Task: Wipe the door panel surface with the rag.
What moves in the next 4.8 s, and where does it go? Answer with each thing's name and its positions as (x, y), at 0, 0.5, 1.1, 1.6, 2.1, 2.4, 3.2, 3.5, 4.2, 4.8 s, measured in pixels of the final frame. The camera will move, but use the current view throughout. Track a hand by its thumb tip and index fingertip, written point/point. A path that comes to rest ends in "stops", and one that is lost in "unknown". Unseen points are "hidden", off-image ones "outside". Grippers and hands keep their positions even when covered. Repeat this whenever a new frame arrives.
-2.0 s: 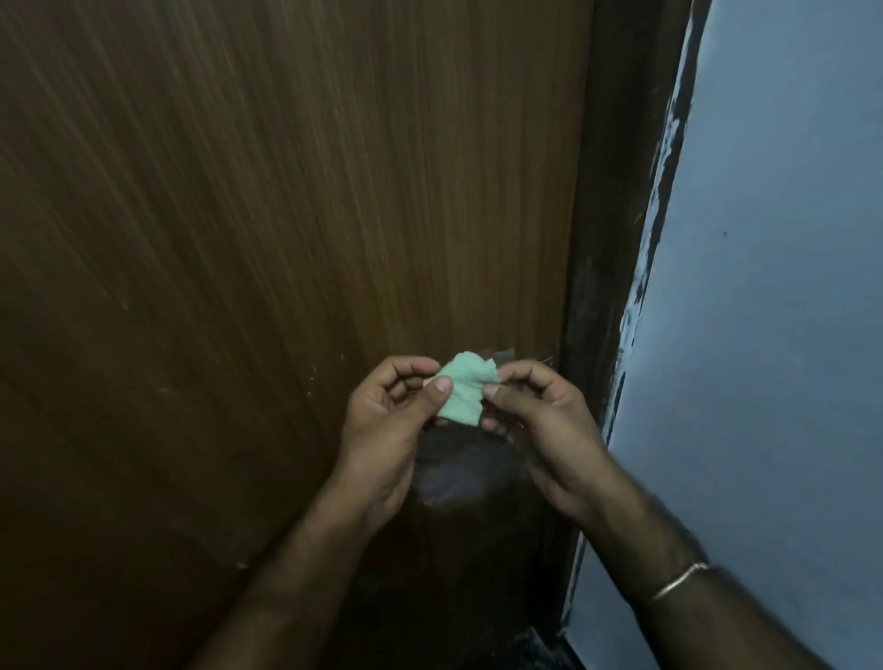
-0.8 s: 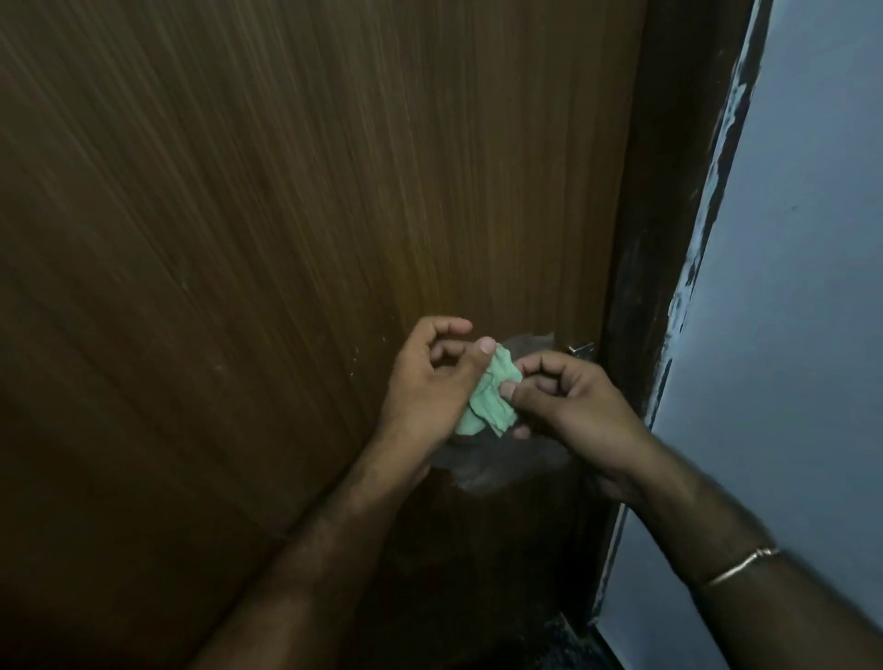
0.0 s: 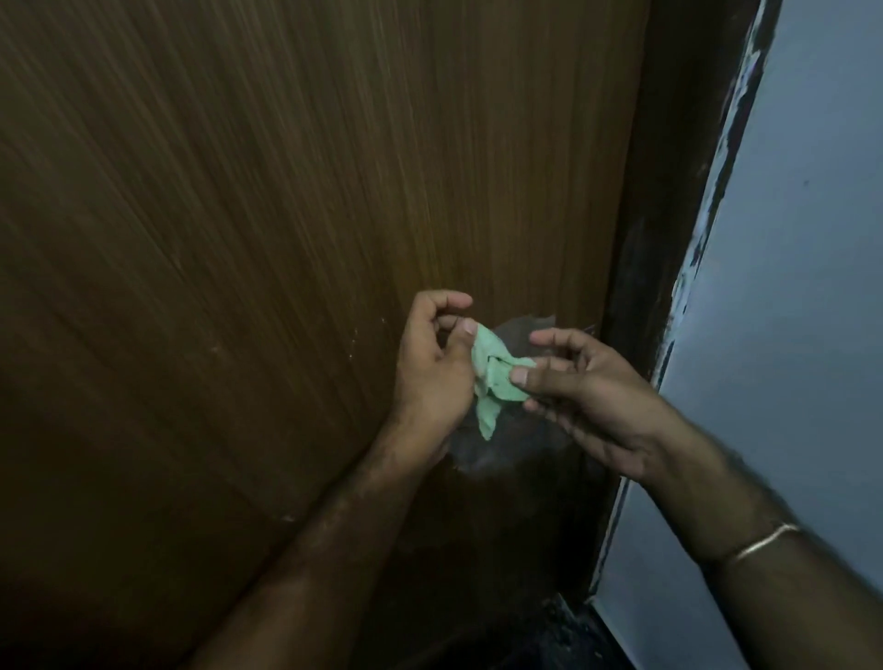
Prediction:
small light green rag: (497, 376) (501, 380) (528, 380) (508, 389) (510, 386) (520, 370) (531, 357) (516, 357) (526, 372) (545, 315)
left hand: (467, 318)/(471, 295) (474, 306)/(480, 288) (540, 406)/(533, 374) (480, 361)/(492, 378) (490, 373)/(487, 336) (481, 357)/(445, 283) (506, 373)/(523, 360) (507, 347)/(514, 346) (513, 357)/(510, 352) (472, 373)/(482, 325)
right hand: (519, 382)/(522, 338) (553, 379)/(544, 336) (559, 394)/(521, 356) (547, 373)/(535, 376) (543, 373)/(543, 337) (565, 344)/(583, 275) (553, 323)/(540, 309) (511, 428)/(483, 403) (526, 378)/(519, 366) (547, 321)/(547, 313)

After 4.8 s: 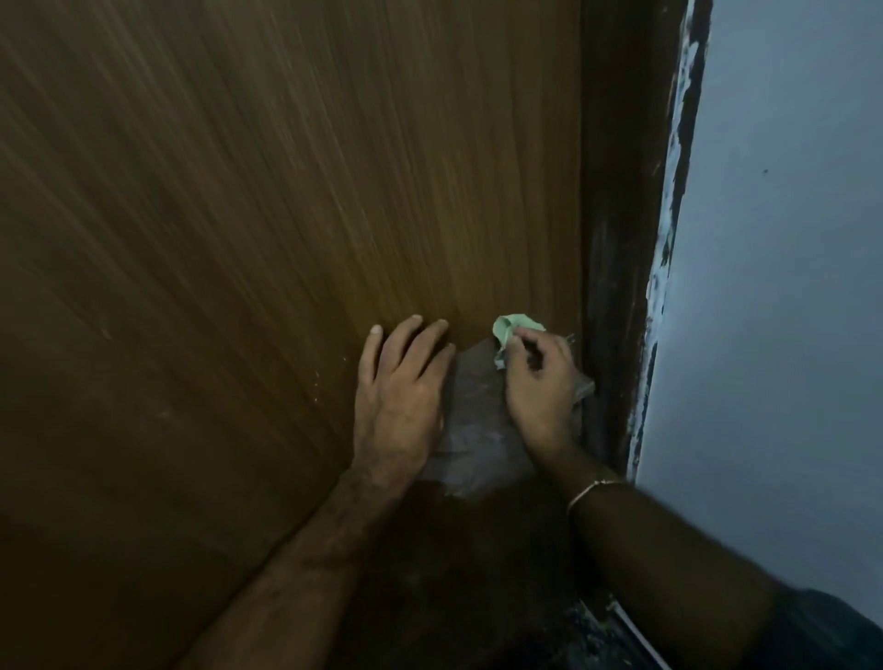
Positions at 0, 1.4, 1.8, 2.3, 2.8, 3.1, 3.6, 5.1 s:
small light green rag: (513, 332) (462, 342) (422, 355) (398, 369) (404, 356) (397, 378) (453, 363) (450, 350)
left hand: (443, 402)/(448, 351) (376, 377)/(390, 333) (359, 390)/(378, 342) (364, 388)/(378, 340) (351, 393)/(367, 343) (348, 400)/(362, 347) (345, 397)/(364, 348) (353, 400)/(368, 354)
right hand: (516, 338)/(516, 328) (472, 346)/(469, 331) (435, 360)/(422, 350) (411, 374)/(399, 367) (419, 367)/(408, 355) (417, 383)/(399, 375) (467, 360)/(467, 345) (460, 360)/(458, 344)

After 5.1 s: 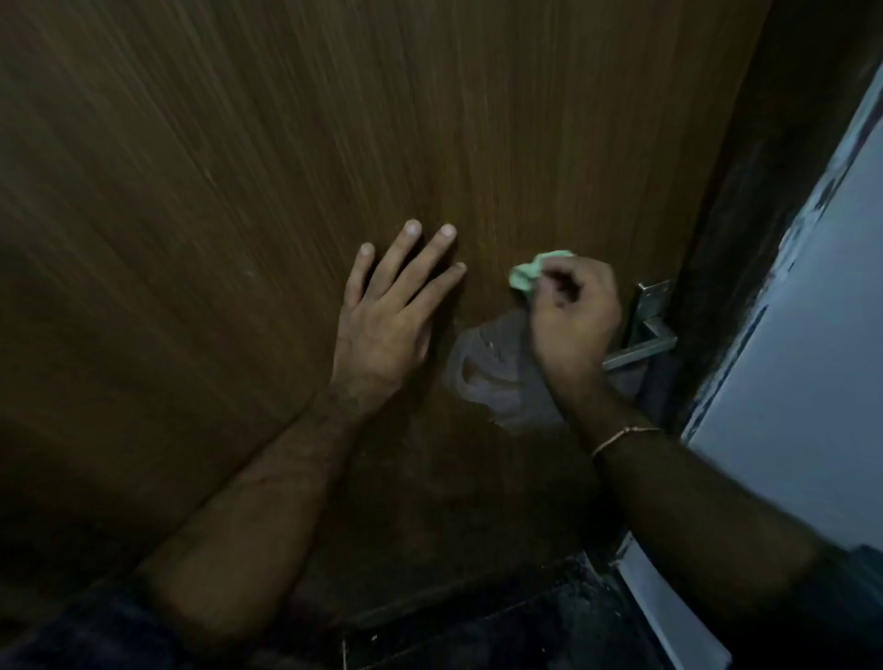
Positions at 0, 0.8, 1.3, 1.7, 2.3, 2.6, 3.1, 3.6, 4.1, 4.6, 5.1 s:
small light green rag: (534, 271) (451, 324) (471, 279) (487, 304) (461, 310) (463, 312) hidden hidden hidden (469, 369) (469, 388)
left hand: (426, 302)/(452, 255) (429, 295)/(448, 257) (423, 297)/(445, 257) (434, 301)/(452, 266) (431, 306)/(441, 276) (436, 317)/(444, 282) (435, 361)/(441, 321) (437, 382)/(442, 344) (436, 383)/(440, 348) (439, 389)/(440, 349) (444, 393)/(446, 351)
right hand: (542, 284)/(544, 265) (471, 316)/(471, 298) (482, 295)/(470, 279) (482, 328)/(471, 319) (482, 310)/(469, 297) (478, 314)/(466, 305) (469, 358)/(449, 354) (468, 386)/(452, 378) (466, 388)/(453, 380) (469, 384)/(458, 375) (476, 397)/(468, 389)

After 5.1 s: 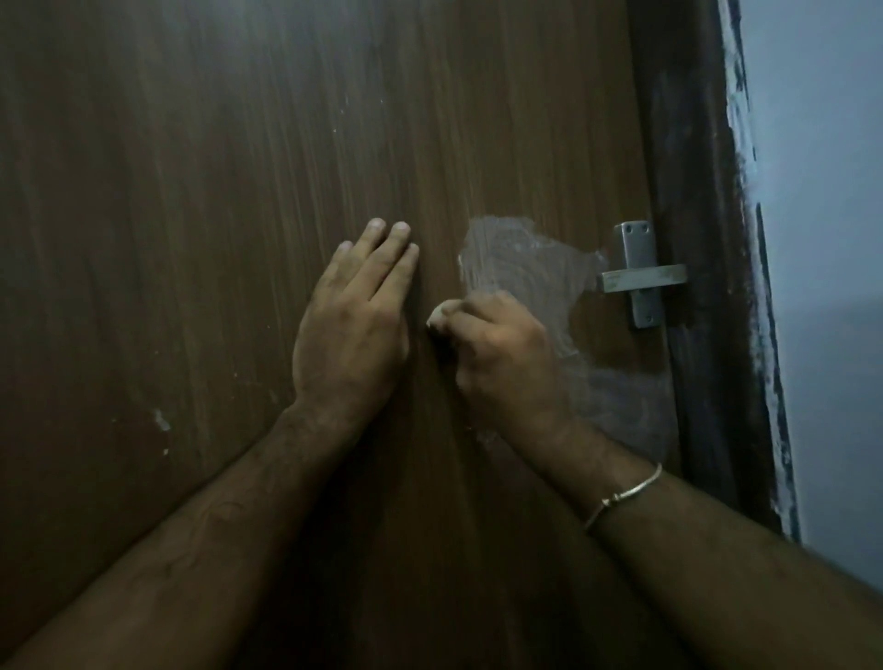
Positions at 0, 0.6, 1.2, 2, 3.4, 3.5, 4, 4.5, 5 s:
small light green rag: (437, 318) (470, 350) (477, 378) (573, 421) (618, 460) (623, 466) (657, 439) (654, 398) (644, 406)
left hand: (400, 293)/(404, 242) (416, 306)/(415, 256) (415, 313)/(423, 261) (426, 325)/(431, 271) (437, 367)/(437, 313) (438, 367)/(437, 313) (441, 369)/(440, 315) stops
right hand: (449, 335)/(438, 327) (473, 369)/(471, 356) (484, 407)/(471, 385) (578, 451)/(563, 433) (623, 481)/(608, 455) (631, 480)/(617, 454) (656, 461)/(658, 426) (658, 426)/(662, 378) (657, 423)/(641, 391)

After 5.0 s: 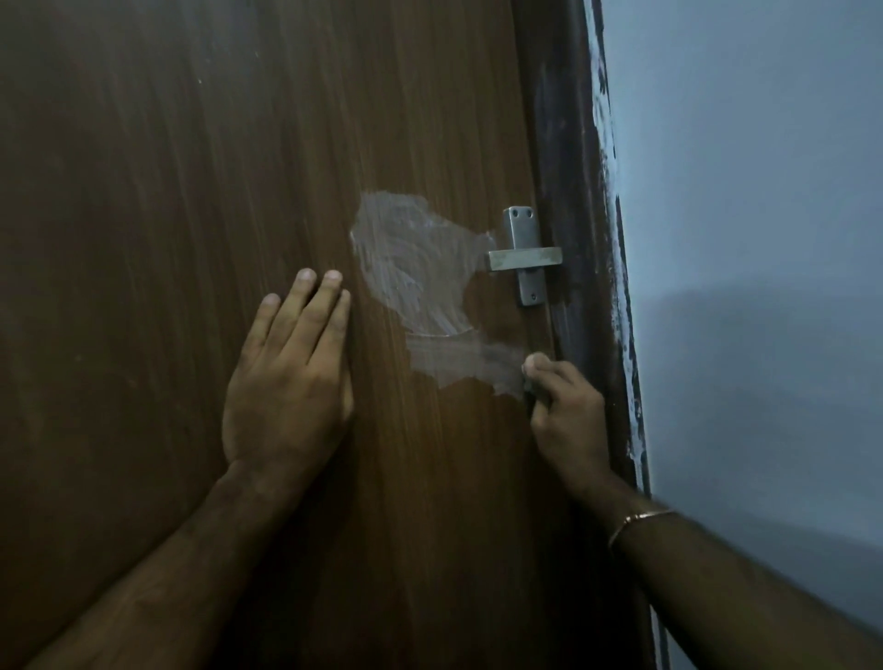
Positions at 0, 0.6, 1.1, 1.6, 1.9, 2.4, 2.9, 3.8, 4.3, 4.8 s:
small light green rag: (528, 373) (512, 384) (523, 377) (505, 359) (459, 374) (427, 360) (480, 398) (435, 438) (422, 474) (462, 485)
left hand: (335, 345)/(332, 287) (333, 345)/(334, 289) (331, 350)/(333, 294) (335, 358)/(336, 296) (333, 363)/(333, 301) (335, 352)/(336, 294) (345, 362)/(350, 308) (396, 426)/(404, 440) (377, 428)/(379, 437) (420, 466)/(407, 435)
right hand: (538, 388)/(526, 360) (516, 387)/(514, 372) (524, 374)/(526, 360) (505, 350)/(507, 339) (463, 369)/(459, 352) (437, 364)/(423, 354) (489, 397)/(483, 383) (465, 444)/(460, 432) (493, 416)/(460, 428) (482, 494)/(479, 393)

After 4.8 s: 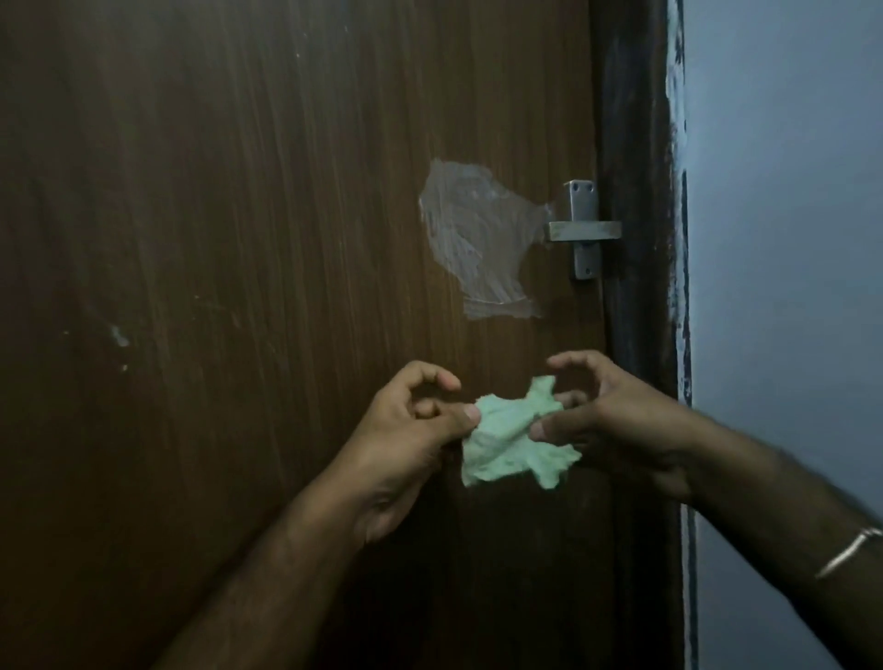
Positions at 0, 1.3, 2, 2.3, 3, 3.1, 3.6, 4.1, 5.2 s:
small light green rag: (515, 435) (512, 405) (515, 407) (508, 390) (555, 301) (522, 295) (468, 307) (436, 243) (449, 246)
left hand: (477, 414)/(466, 387) (456, 420)/(499, 410) (498, 399)/(500, 382) (501, 358)/(519, 369) (457, 308)/(449, 272) (440, 313)/(431, 268) (431, 315)/(418, 274) (419, 312)/(413, 258) (416, 315)/(407, 265)
right hand: (534, 443)/(533, 355) (556, 395)/(553, 405) (546, 400)/(541, 378) (519, 390)/(537, 352) (553, 307)/(561, 287) (509, 324)/(513, 308) (476, 322)/(469, 309) (445, 268)/(431, 255) (448, 284)/(438, 259)

